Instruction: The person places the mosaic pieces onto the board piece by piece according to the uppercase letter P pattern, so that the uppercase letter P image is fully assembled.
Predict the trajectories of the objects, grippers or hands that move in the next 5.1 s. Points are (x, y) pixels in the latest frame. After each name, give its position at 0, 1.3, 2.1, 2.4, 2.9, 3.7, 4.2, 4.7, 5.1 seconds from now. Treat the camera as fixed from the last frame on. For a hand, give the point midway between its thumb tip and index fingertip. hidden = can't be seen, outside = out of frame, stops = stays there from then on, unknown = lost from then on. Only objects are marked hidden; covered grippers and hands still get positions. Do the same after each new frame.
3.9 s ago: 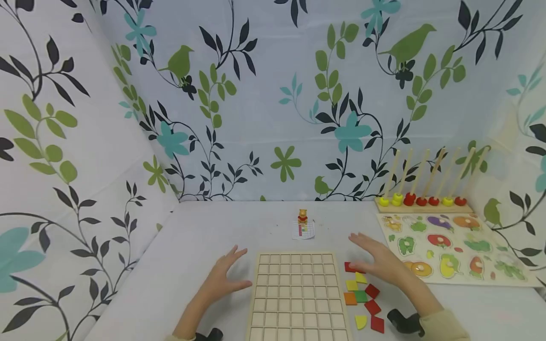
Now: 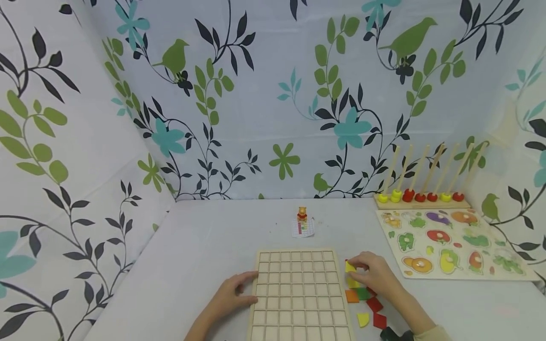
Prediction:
yellow quarter-circle mosaic tile: (350, 267) (318, 251) (306, 256) (307, 265) stops
right hand: (342, 268) (311, 251) (301, 258) (301, 265) (300, 266) (325, 263) (358, 272) (360, 282) (361, 282)

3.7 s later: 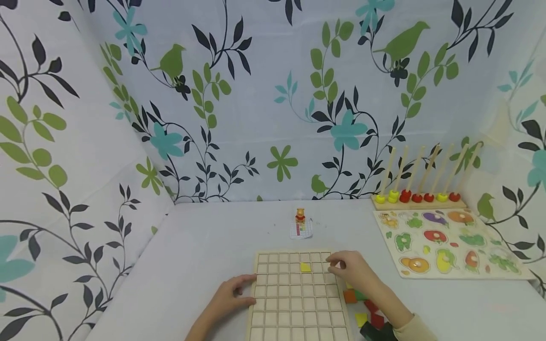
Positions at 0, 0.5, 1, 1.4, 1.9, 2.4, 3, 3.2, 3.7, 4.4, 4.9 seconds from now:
orange square mosaic tile: (350, 296) (350, 296) (350, 296) (350, 296) (350, 296) (350, 296) (350, 296) (348, 297) (348, 298) (350, 292) (324, 261)
right hand: (323, 263) (355, 272) (357, 282) (359, 282) (360, 282) (361, 284) (345, 292) (343, 297) (343, 299) (342, 293) (318, 262)

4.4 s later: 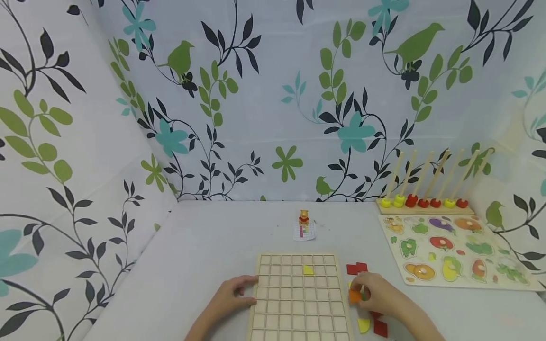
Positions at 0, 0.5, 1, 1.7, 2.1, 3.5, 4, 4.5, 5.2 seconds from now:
orange square mosaic tile: (355, 296) (329, 264) (307, 257) (297, 262) (298, 268) stops
right hand: (347, 297) (323, 265) (301, 258) (292, 262) (293, 268) (299, 258) (339, 245) (351, 255) (345, 265)

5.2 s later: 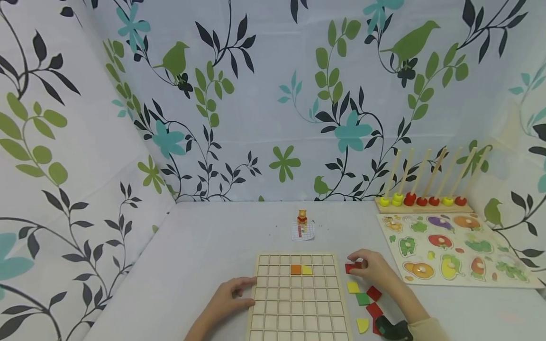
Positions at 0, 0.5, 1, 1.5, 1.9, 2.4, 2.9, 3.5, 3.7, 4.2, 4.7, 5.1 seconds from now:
red square mosaic tile: (351, 268) (351, 269) (347, 266) (335, 259) (312, 254) (291, 259) (286, 269) stops
right hand: (343, 264) (343, 268) (340, 266) (327, 259) (306, 256) (284, 259) (280, 267) (280, 270) (280, 270) (300, 246) (343, 245) (349, 259)

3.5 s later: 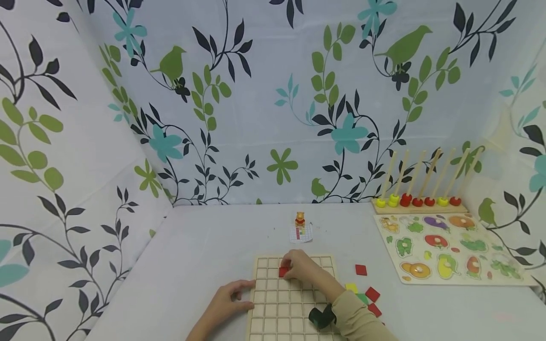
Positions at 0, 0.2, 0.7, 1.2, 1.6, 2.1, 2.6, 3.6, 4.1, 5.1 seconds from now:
red square mosaic tile: (361, 270) (361, 270) (361, 270) (361, 270) (361, 270) (361, 270) (361, 271) (338, 264) (328, 266) (295, 271)
right hand: (278, 272) (278, 272) (298, 248) (341, 246) (347, 260) (351, 269) (355, 272) (331, 264) (322, 266) (290, 270)

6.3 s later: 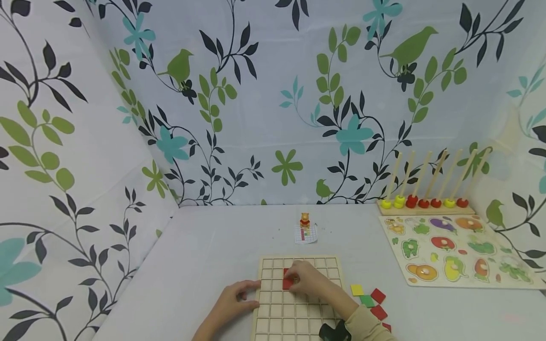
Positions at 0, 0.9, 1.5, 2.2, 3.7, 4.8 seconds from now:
right hand: (282, 283) (282, 280) (302, 254) (346, 252) (365, 291) (373, 295)

